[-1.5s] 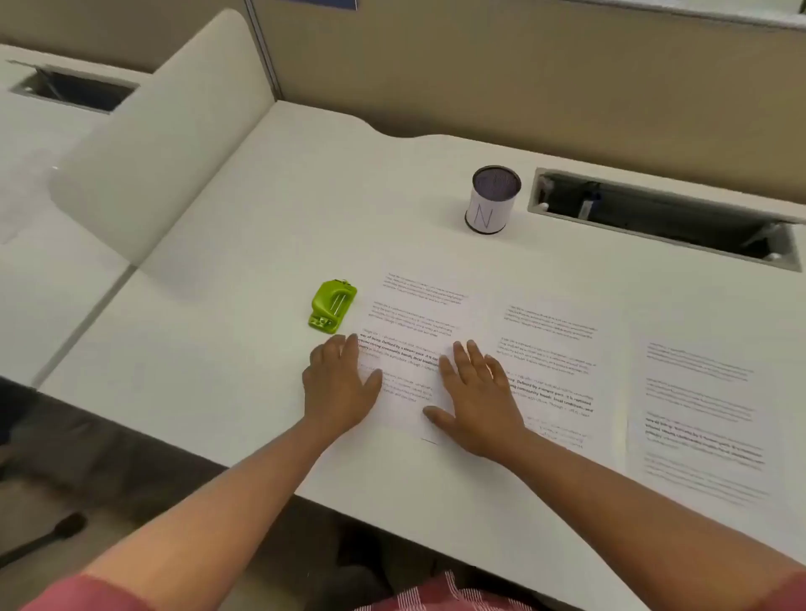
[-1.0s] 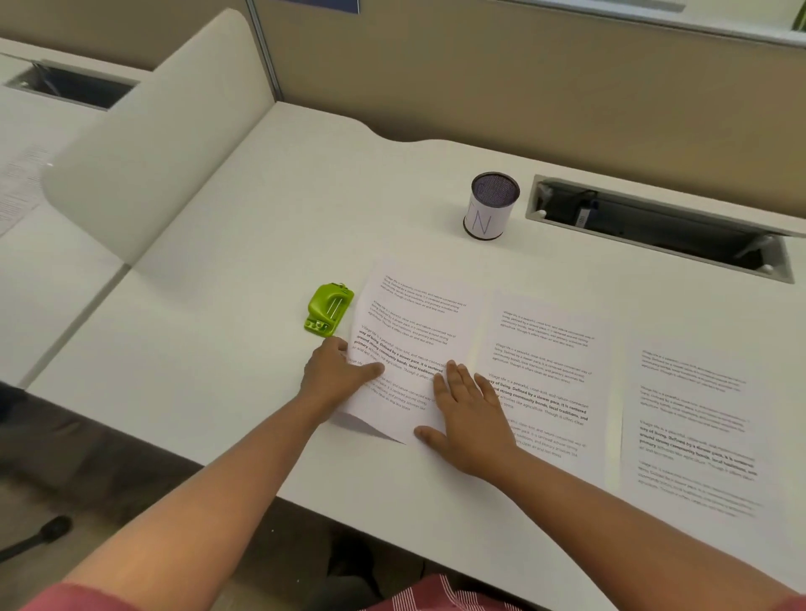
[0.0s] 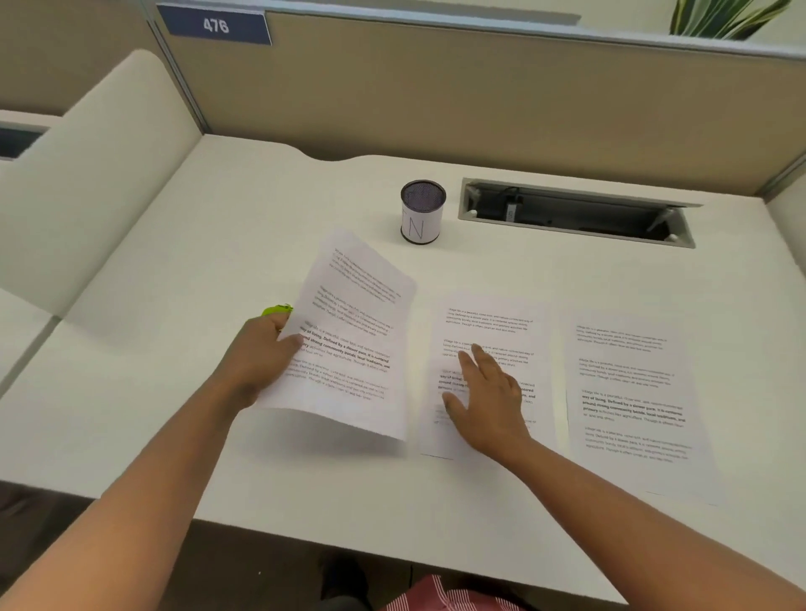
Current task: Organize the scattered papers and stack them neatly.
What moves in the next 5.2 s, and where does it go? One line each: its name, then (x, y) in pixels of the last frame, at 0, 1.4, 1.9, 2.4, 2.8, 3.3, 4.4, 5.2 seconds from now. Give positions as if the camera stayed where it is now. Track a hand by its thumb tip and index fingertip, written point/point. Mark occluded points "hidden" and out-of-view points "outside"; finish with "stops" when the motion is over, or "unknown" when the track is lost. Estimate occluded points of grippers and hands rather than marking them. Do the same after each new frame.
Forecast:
printed white paper sheet: (346, 340) (468, 383) (421, 339) (413, 317) (426, 310) hidden hidden hidden
printed white paper sheet: (491, 370) (546, 382) (539, 359) (529, 331) (499, 324) (489, 327) (510, 324) (487, 380)
printed white paper sheet: (633, 397) (633, 397) (633, 397) (633, 397) (633, 397) (633, 397) (633, 397) (612, 397)
left hand: (298, 335)/(312, 323) (416, 388)/(427, 380) (371, 343)/(382, 332) (381, 330)/(392, 319) (423, 337)/(437, 323) (427, 317)/(444, 321) (459, 322)/(467, 315) (453, 357)/(464, 353)
right hand: (452, 390)/(471, 349) (545, 407)/(547, 398) (607, 371)/(596, 386) (598, 338)/(584, 351) (556, 348)/(548, 337) (546, 355)/(540, 341) (568, 365)/(556, 339) (667, 437)/(701, 433)

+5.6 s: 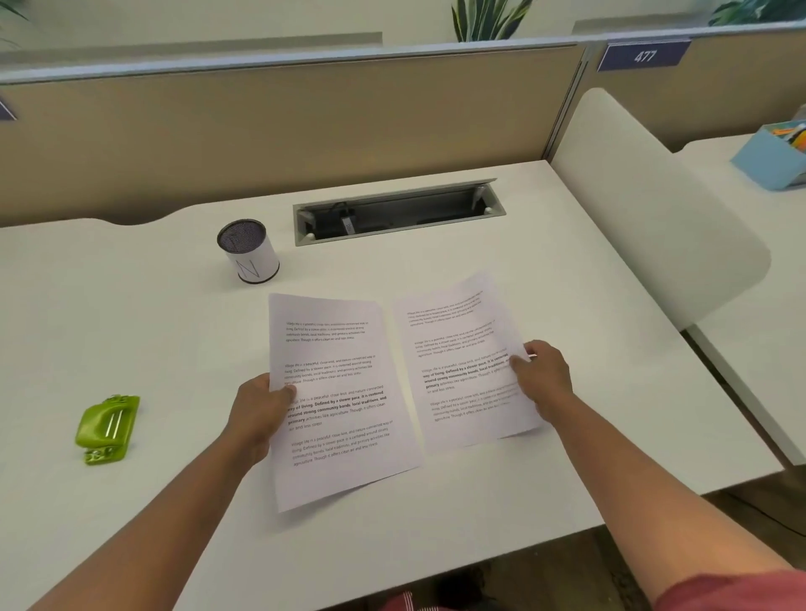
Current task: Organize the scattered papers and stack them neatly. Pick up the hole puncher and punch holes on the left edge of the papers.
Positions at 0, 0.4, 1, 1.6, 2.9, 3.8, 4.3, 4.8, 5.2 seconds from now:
printed white paper sheet: (339, 394) (319, 388) hidden hidden hidden hidden hidden hidden hidden
printed white paper sheet: (463, 362) (431, 331) (356, 312) (326, 335) (316, 329) (303, 323) (257, 314) (280, 325) (293, 345)
left hand: (290, 388)/(297, 380) (277, 379)/(284, 370) (283, 327)/(309, 327) (288, 335)/(291, 319) (290, 361)/(299, 340) (284, 368)/(293, 354) (283, 372)/(281, 355) (285, 377)/(261, 361) (224, 341)/(181, 316)
right hand: (517, 358)/(516, 355) (490, 335)/(485, 335) (414, 345)/(415, 320) (394, 341)/(386, 315) (385, 357)/(369, 341) (379, 357)/(370, 340) (347, 375)/(345, 354) (366, 359)/(360, 340) (394, 349)/(382, 337)

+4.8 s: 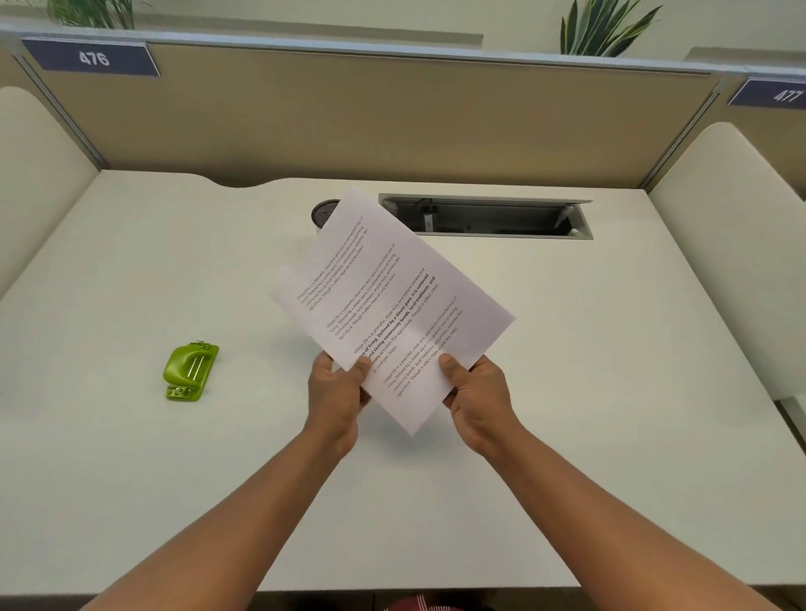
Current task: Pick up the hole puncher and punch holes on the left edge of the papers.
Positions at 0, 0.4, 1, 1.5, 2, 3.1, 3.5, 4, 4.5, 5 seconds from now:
printed white paper sheet: (393, 310) (397, 331) (404, 321) (407, 320) (405, 326) (385, 314) (416, 297) (430, 296) (404, 309) (414, 314)
left hand: (361, 358)/(339, 338) (313, 313)/(276, 280) (325, 325)/(331, 308) (335, 355)/(342, 341) (336, 359)/(343, 343) (325, 349)/(326, 336) (371, 358)/(368, 340) (348, 331)/(292, 317) (356, 312)/(361, 297) (364, 327)/(373, 312)
right hand: (443, 358)/(441, 339) (472, 355)/(462, 340) (480, 344)/(472, 329) (465, 374)/(455, 361) (463, 379)/(452, 370) (488, 338)/(488, 324) (428, 339)/(435, 319) (451, 331)/(446, 314) (446, 337)/(434, 324) (452, 352)/(436, 337)

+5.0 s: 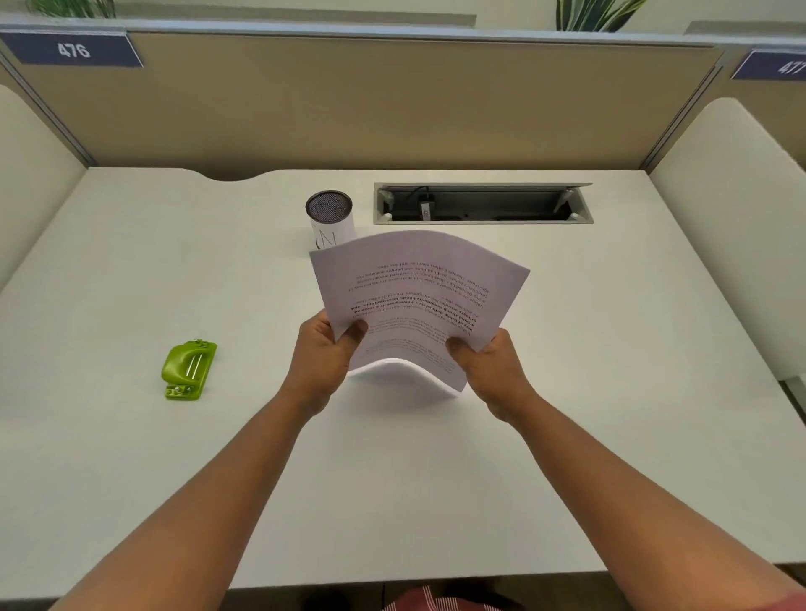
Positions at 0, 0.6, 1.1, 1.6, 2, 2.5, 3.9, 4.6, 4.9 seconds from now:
printed white paper sheet: (413, 306) (408, 307) (397, 293) (377, 266) (400, 269) (395, 314) (397, 312) (397, 279) (407, 279)
left hand: (363, 321)/(371, 305) (362, 328)/(371, 312) (351, 317)/(358, 309) (361, 315)/(358, 297) (339, 313)/(317, 301) (326, 302)/(320, 276) (329, 327)/(330, 315) (348, 338)/(341, 315) (353, 342)/(345, 320)
right hand: (453, 343)/(437, 328) (448, 352)/(431, 342) (449, 338)/(438, 322) (431, 338)/(435, 313) (449, 328)/(452, 308) (465, 331)/(459, 314) (464, 348)/(459, 336) (436, 321)/(439, 300) (433, 318)/(437, 293)

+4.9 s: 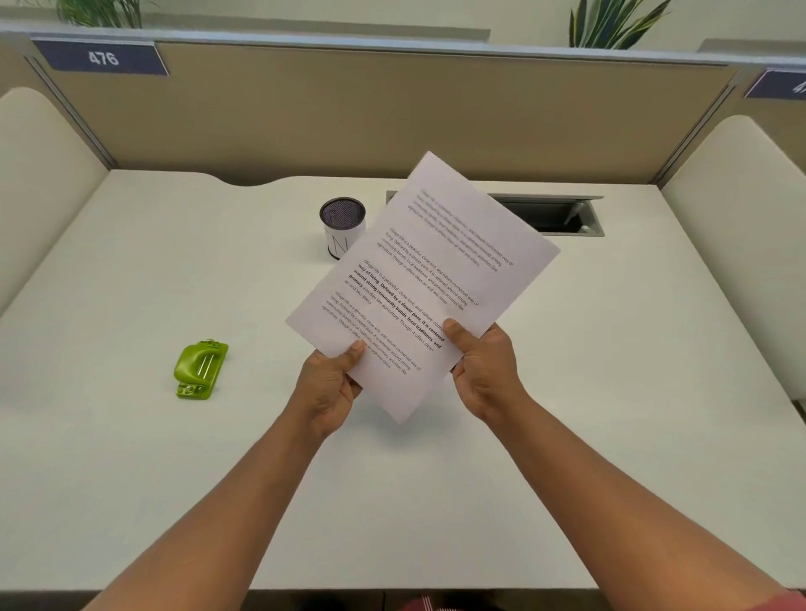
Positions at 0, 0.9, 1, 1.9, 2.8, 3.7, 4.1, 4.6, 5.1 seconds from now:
printed white paper sheet: (418, 286) (383, 301) (391, 298) (337, 345) (343, 368) (462, 371) (457, 368) (451, 366) (439, 363)
green hole puncher: (200, 369) (200, 369) (200, 369) (200, 369) (236, 364) (380, 360) stops
left hand: (363, 347)/(356, 324) (344, 320)/(348, 303) (345, 317)/(349, 302) (290, 356)/(292, 343) (229, 351)/(218, 365) (381, 353)/(363, 363) (378, 351)/(363, 362) stops
right hand: (444, 325)/(448, 300) (430, 331)/(421, 321) (429, 330)/(420, 321) (377, 355)/(371, 349) (381, 373)/(377, 366) (500, 382)/(494, 374) (495, 376)/(489, 370) (487, 376)/(482, 369) (476, 372)/(471, 365)

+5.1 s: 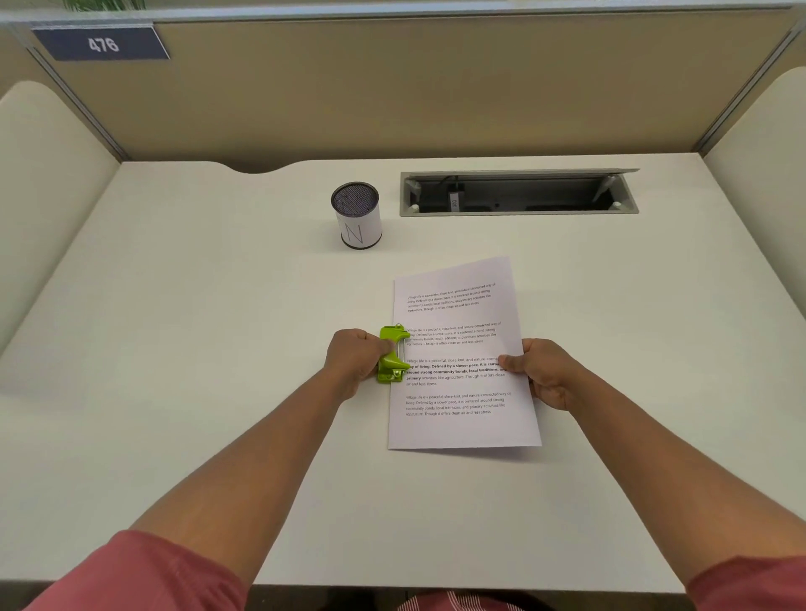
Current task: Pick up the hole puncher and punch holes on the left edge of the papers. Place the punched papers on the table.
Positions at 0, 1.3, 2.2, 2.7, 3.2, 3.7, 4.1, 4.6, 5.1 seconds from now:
printed white paper sheet: (460, 355) (458, 355) (457, 358) (459, 355) (481, 351) (538, 336) (599, 287) (611, 304) (585, 296)
left hand: (392, 347)/(381, 349) (395, 346)/(378, 344) (405, 349)/(367, 341) (408, 349)/(374, 343) (402, 341)/(365, 324) (487, 326)/(477, 308) (528, 288)/(541, 280) (534, 308)/(546, 294) (522, 305)/(532, 299)
right hand: (499, 365)/(494, 357) (498, 363)/(492, 356) (497, 363)/(492, 357) (499, 360)/(494, 352) (524, 361)/(519, 354) (587, 359)/(577, 348) (642, 338)/(637, 319) (635, 355)/(633, 330) (630, 366)/(626, 343)

